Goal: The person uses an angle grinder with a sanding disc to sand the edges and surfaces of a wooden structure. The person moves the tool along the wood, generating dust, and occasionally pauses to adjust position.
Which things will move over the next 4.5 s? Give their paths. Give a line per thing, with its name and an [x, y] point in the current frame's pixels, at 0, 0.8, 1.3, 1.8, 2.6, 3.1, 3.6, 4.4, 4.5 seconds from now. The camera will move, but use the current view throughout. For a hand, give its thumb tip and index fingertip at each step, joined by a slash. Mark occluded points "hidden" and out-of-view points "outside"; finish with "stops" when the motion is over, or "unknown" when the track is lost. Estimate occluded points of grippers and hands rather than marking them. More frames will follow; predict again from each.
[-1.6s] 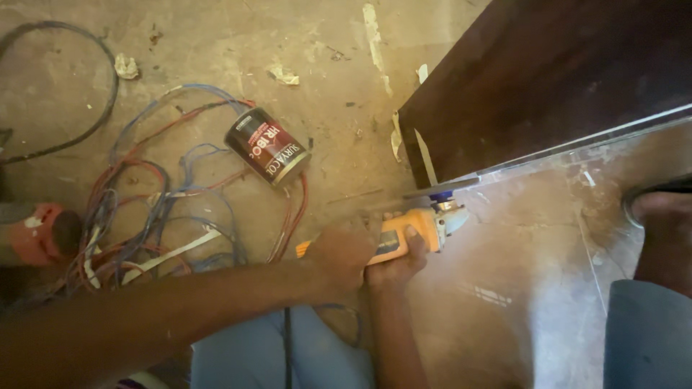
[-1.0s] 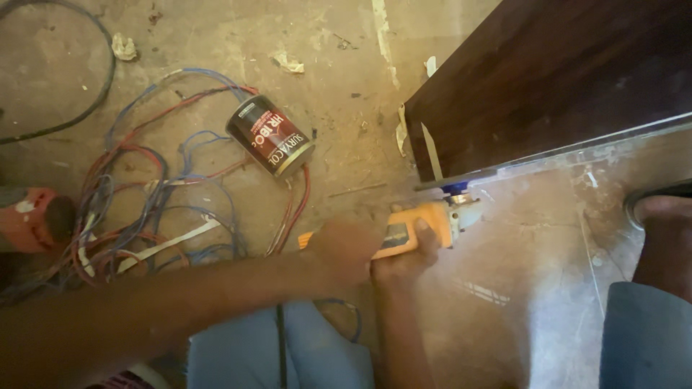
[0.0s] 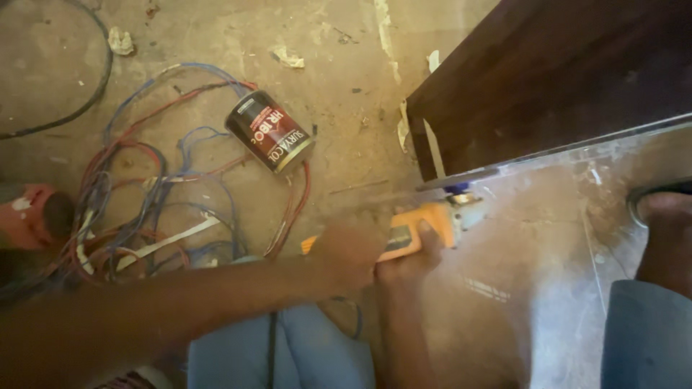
left hand: [381, 258]/[382, 224] [368, 261]/[384, 219] [367, 250]/[382, 211] [364, 255]/[380, 216] [364, 256]/[380, 225] [358, 260]/[370, 238] [371, 254]/[385, 225] [379, 254]/[390, 217] [378, 255]/[388, 215]
right hand: [428, 228]/[424, 208] [430, 234]/[417, 213] [427, 224]/[406, 207] [428, 224]/[404, 211] [423, 232]/[404, 213] [422, 230]/[406, 209] [432, 226]/[418, 207] [436, 222]/[432, 206] [441, 223]/[438, 205]

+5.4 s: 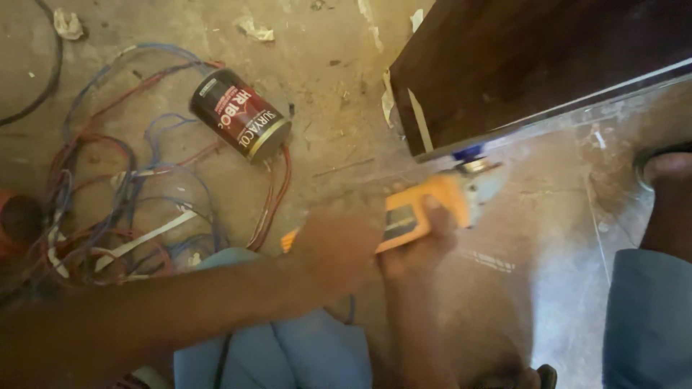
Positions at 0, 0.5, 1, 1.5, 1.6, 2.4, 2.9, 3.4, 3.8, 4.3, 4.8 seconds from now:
orange angle grinder: [411, 214] [412, 210] [414, 215] [425, 230] [432, 233] [426, 234] [421, 221] [417, 219] [409, 212] [413, 214] [407, 212]
left hand: [365, 252]/[370, 214] [365, 258]/[370, 221] [368, 254]/[371, 217] [383, 258]/[395, 212] [389, 259]/[400, 211] [401, 268]/[395, 214] [392, 253]/[391, 203] [404, 238]/[386, 193] [395, 231]/[379, 192] [386, 245]/[380, 189] [395, 230]/[384, 191]
right hand: [431, 203]/[427, 187] [431, 201]/[423, 184] [433, 202]/[426, 187] [433, 225]/[425, 211] [445, 226]/[433, 211] [444, 229]/[428, 204] [441, 233]/[423, 212] [436, 233]/[420, 210] [437, 233]/[420, 208] [433, 220]/[416, 196] [427, 212]/[413, 186]

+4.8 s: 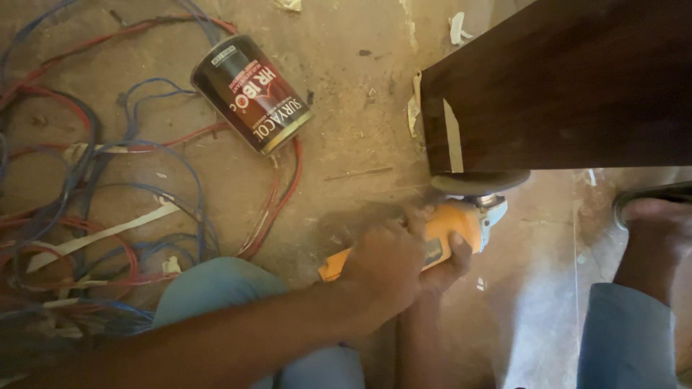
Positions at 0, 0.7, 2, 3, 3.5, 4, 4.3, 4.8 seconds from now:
orange angle grinder: [435, 238] [441, 235] [427, 244] [422, 225] [430, 224] [454, 223] [430, 221] [424, 222]
left hand: [423, 257]/[411, 213] [410, 277]/[409, 230] [384, 284]/[398, 231] [381, 262]/[389, 235] [393, 264]/[398, 229] [420, 273]/[409, 224] [414, 259]/[393, 240] [392, 262]/[390, 224]
right hand: [458, 240]/[438, 208] [466, 233]/[440, 204] [449, 244]/[435, 213] [446, 220]/[431, 194] [458, 218]/[436, 192] [483, 222]/[449, 196] [457, 213]/[431, 190] [451, 214]/[428, 191]

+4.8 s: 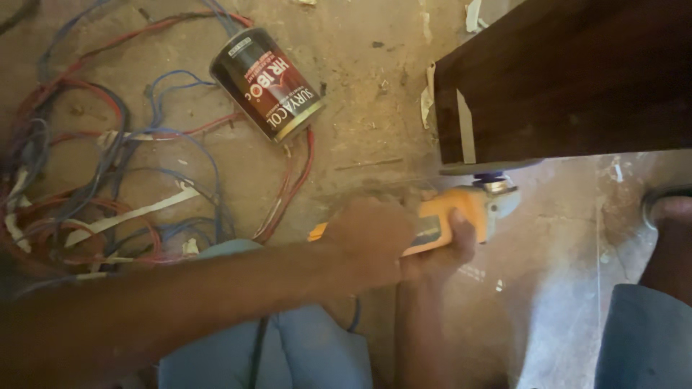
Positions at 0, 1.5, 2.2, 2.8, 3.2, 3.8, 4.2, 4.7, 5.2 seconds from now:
orange angle grinder: [435, 223] [451, 235] [520, 288] [511, 288] [512, 288] [511, 291] [504, 285] [502, 283] [486, 278]
left hand: [401, 260]/[401, 224] [418, 274]/[432, 200] [416, 196]/[446, 175] [399, 146]/[440, 142] [390, 144]/[428, 142] [407, 179]/[427, 152] [422, 205]/[422, 139] [437, 185]/[463, 169] [436, 155]/[442, 143]
right hand: [462, 215]/[440, 192] [464, 232]/[456, 208] [554, 288]/[547, 250] [538, 283]/[531, 246] [541, 285]/[533, 248] [543, 285]/[537, 251] [539, 280]/[530, 242] [539, 282]/[528, 246] [516, 278]/[504, 243]

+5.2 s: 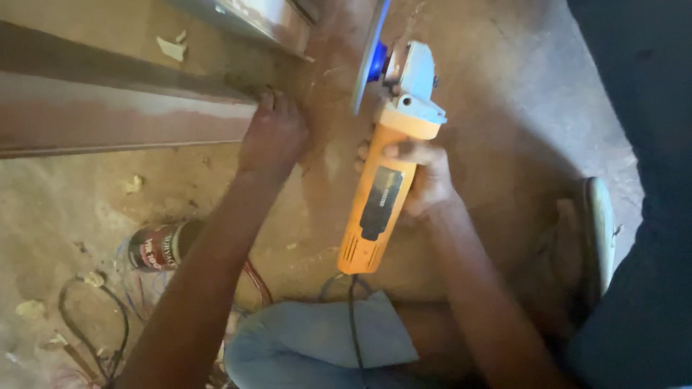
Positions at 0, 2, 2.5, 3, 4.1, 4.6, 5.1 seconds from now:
orange angle grinder: [387, 178] [381, 178] [383, 174] [381, 174] [370, 166] [371, 159] [355, 177]
right hand: [398, 156]/[378, 130] [390, 148]/[372, 130] [391, 143]/[371, 130] [392, 143]/[373, 128] [373, 138]/[356, 116] [376, 134]/[353, 110] [352, 150]/[336, 133]

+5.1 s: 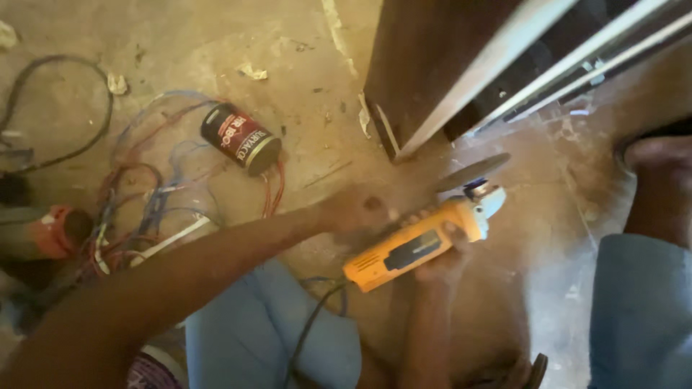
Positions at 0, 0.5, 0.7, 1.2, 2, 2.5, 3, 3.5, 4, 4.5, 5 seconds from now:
orange angle grinder: [426, 241] [410, 225] [403, 222] [402, 216] [402, 219] [405, 212] [403, 212] [403, 213] [409, 213] [450, 232] [466, 238]
left hand: [395, 218]/[394, 206] [379, 273]/[375, 234] [376, 268]/[375, 232] [367, 263]/[371, 233] [361, 251]/[368, 226] [363, 248]/[366, 226] [365, 249]/[369, 230] [365, 246]/[369, 224] [370, 248]/[372, 229] [406, 212]/[404, 214] [425, 167]/[420, 164]
right hand: [451, 227]/[441, 205] [432, 217]/[422, 197] [428, 214]/[417, 193] [430, 208]/[421, 189] [428, 208]/[418, 192] [433, 200]/[418, 186] [431, 199]/[421, 185] [430, 203]/[419, 188] [436, 203]/[426, 189] [477, 224]/[462, 199] [492, 231]/[479, 208]

